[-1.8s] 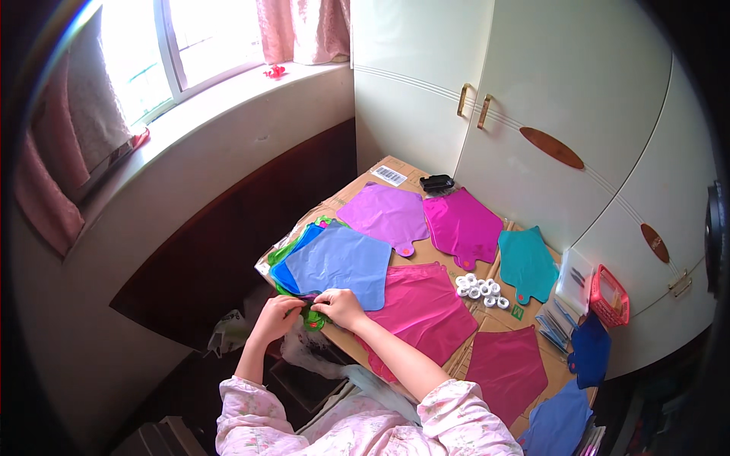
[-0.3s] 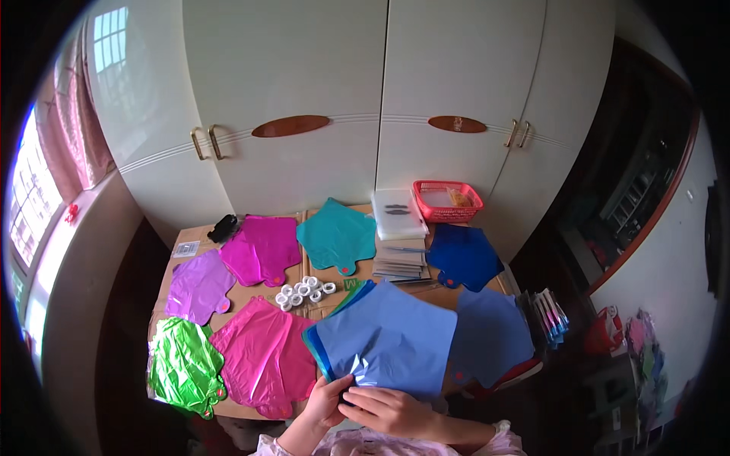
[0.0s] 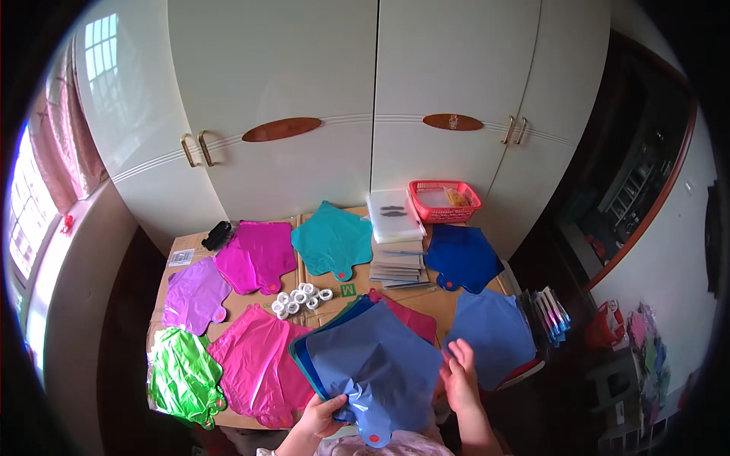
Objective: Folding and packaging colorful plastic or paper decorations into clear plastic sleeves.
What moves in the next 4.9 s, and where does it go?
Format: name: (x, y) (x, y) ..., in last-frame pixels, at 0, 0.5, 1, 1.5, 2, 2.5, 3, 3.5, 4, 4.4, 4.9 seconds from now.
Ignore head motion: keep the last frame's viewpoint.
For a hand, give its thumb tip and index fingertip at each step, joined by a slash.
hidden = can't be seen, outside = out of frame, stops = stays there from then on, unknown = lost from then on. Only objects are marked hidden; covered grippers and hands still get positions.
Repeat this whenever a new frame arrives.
stack of star-shaped foil balloons, light blue on top: (372, 367) (383, 369) (377, 351) (374, 357) (374, 355) (379, 350) (377, 356) (375, 359) (372, 370) (381, 378) (380, 378)
left hand: (343, 399)/(349, 384) (360, 398)/(361, 383) (351, 391)/(341, 369) outside unknown
right hand: (450, 359)/(457, 340) (427, 333)/(433, 316) (417, 323)/(420, 309) (392, 327)/(398, 305) (389, 328)/(400, 311) (403, 314)/(410, 299) (397, 320)/(400, 302) (389, 318)/(393, 305) (392, 335)/(394, 323) (373, 315)/(377, 308) (370, 313)/(376, 315)

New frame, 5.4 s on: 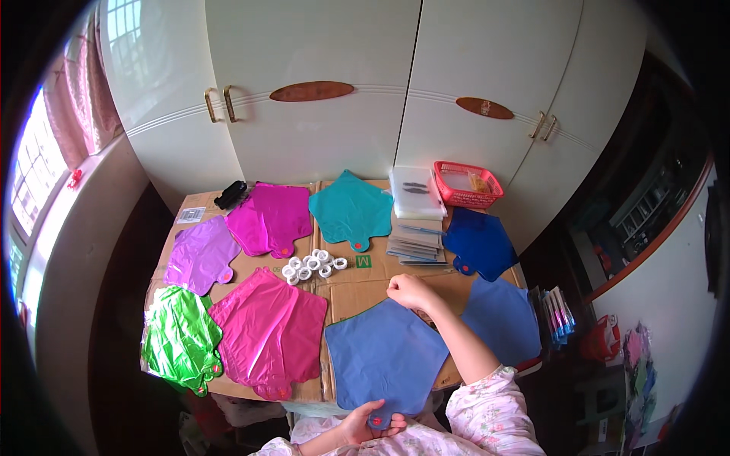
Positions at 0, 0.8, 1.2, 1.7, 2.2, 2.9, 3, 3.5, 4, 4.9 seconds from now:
stack of star-shaped foil balloons, light blue on top: (386, 357) (384, 352) (379, 335) (376, 319) (375, 316) (379, 320) (379, 320) (378, 321) (381, 320) (384, 321)
left hand: (380, 399)/(400, 416) (387, 398)/(394, 407) (387, 384)/(394, 394) (385, 366)/(392, 378) (384, 365)/(392, 375) (351, 339)/(335, 330) (350, 339)/(333, 336) (343, 325)/(328, 327) (344, 327)/(331, 326) (360, 331)/(353, 317)
right hand: (387, 288)/(393, 295) (383, 288)/(389, 290) (375, 270)/(382, 269) (368, 315)/(369, 302) (365, 310)/(364, 292) (359, 320)/(359, 289) (358, 320)/(359, 289) (358, 320)/(360, 289) (358, 320)/(359, 289) (360, 321)/(355, 294)

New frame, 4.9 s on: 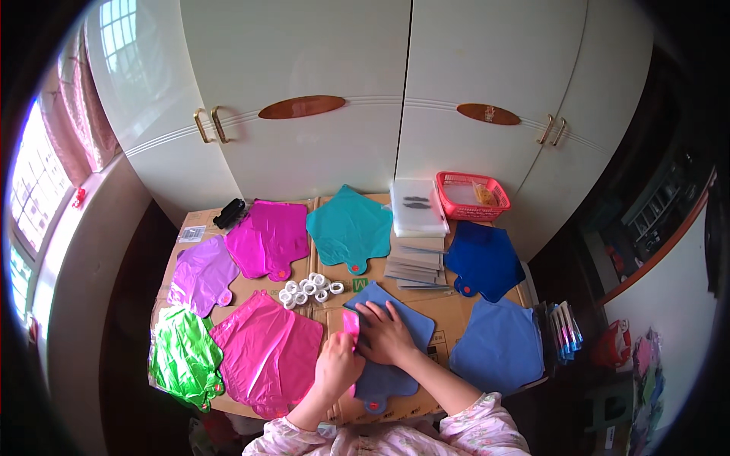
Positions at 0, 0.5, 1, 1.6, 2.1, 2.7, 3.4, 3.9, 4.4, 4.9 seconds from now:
left hand: (357, 355)/(350, 341) (335, 343)/(322, 343) (365, 349)/(360, 341) (362, 354)/(365, 343) (353, 363)/(361, 326) (357, 365)/(362, 323) (354, 337)/(353, 307) (356, 383)/(360, 335) (363, 383)/(359, 323) (359, 382)/(371, 326)
right hand: (358, 344)/(353, 316) (355, 342)/(352, 312) (364, 340)/(358, 316) (370, 323)/(375, 319) (371, 322)/(376, 319) (372, 321)/(376, 316) (365, 362)/(369, 342) (367, 363)/(369, 341) (368, 379)/(369, 338) (374, 350)/(381, 328)

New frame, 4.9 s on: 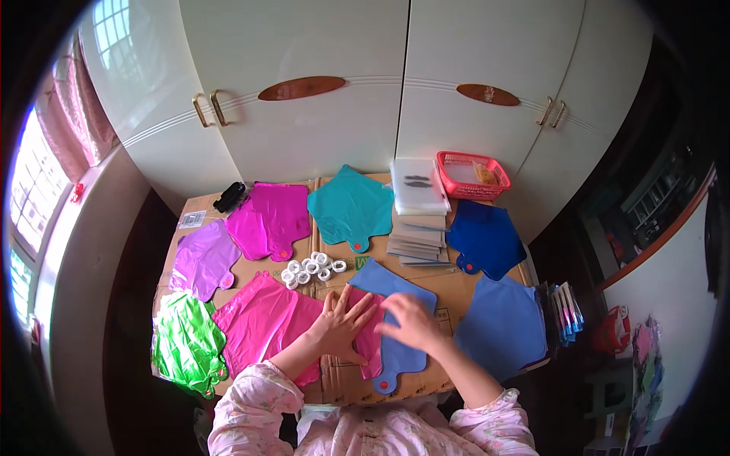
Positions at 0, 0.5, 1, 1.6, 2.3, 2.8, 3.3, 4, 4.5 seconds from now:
left hand: (364, 362)/(376, 305) (367, 370)/(383, 313) (368, 369)/(381, 312) (372, 365)/(383, 309) (372, 365)/(375, 313) (372, 361)/(369, 316) (361, 309)/(355, 306) (360, 302)/(360, 295) (381, 315)/(389, 292)
right hand: (379, 329)/(385, 306) (392, 304)/(404, 281) (404, 303)/(407, 295) (415, 300)/(430, 286) (386, 347)/(387, 318) (381, 347)/(381, 326) stops

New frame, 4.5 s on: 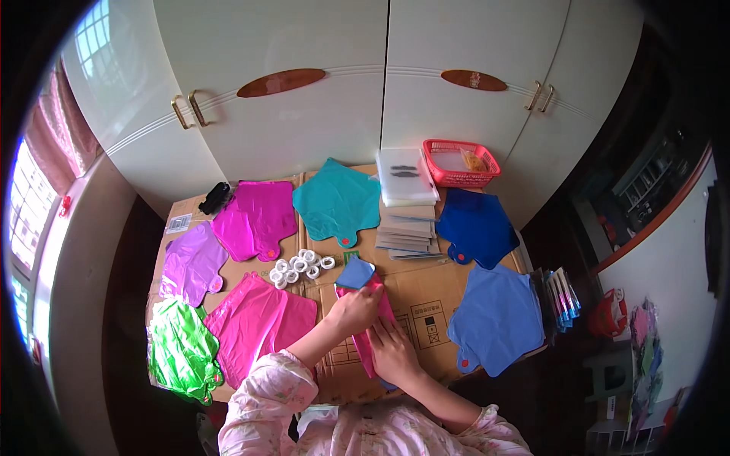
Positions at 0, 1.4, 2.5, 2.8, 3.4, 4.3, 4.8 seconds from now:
left hand: (372, 310)/(380, 287) (374, 318)/(377, 268) (369, 316)/(377, 283) (355, 347)/(369, 321) (359, 331)/(358, 297) (357, 298)/(347, 296) (351, 299)/(345, 295)
right hand: (373, 347)/(371, 324) (397, 340)/(402, 319) (378, 349)/(380, 340) (378, 350)/(378, 340) (378, 340)/(370, 326) (380, 339)/(367, 324) (382, 338)/(371, 320)

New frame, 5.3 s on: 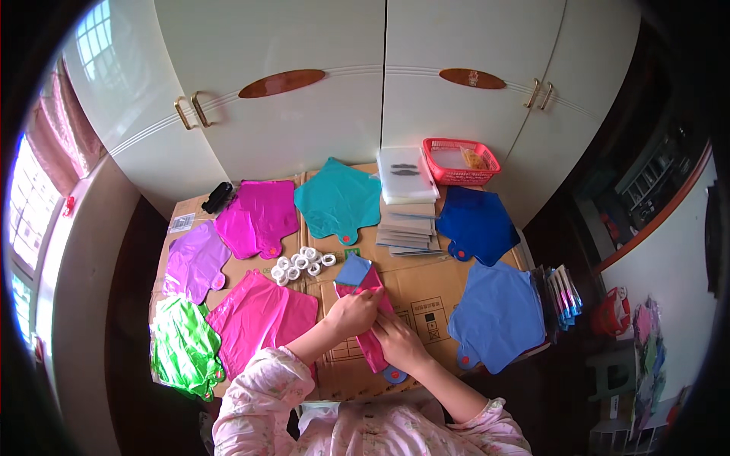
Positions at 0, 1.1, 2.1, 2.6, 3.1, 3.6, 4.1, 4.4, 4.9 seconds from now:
left hand: (370, 310)/(377, 287) (378, 311)/(368, 260) (378, 312)/(369, 259) (379, 313)/(369, 259) (366, 313)/(368, 275) (357, 384)/(371, 355) (354, 368)/(356, 333) (345, 328)/(344, 294) (348, 346)/(344, 307)
right hand: (380, 336)/(370, 319) (392, 290)/(388, 287) (397, 338)/(412, 316) (399, 351)/(397, 333) (370, 349)/(373, 332) stops

